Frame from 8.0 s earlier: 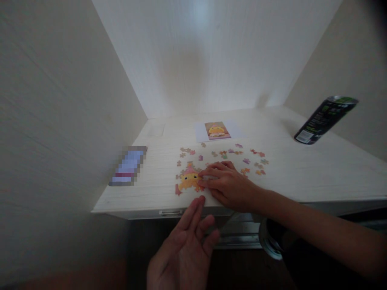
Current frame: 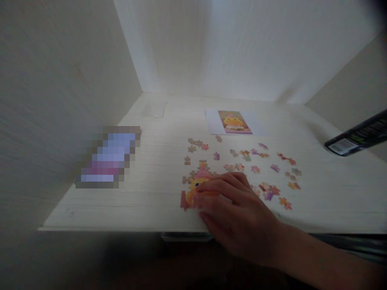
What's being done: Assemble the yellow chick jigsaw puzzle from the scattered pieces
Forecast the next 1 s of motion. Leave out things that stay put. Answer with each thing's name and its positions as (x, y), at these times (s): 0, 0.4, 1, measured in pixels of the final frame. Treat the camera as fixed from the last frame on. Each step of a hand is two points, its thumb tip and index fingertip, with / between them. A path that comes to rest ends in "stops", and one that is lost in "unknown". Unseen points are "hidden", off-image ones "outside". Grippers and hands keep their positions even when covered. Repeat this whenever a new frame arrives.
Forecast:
right hand: (209, 211)/(196, 205) (227, 210)/(217, 201) (228, 210)/(218, 205)

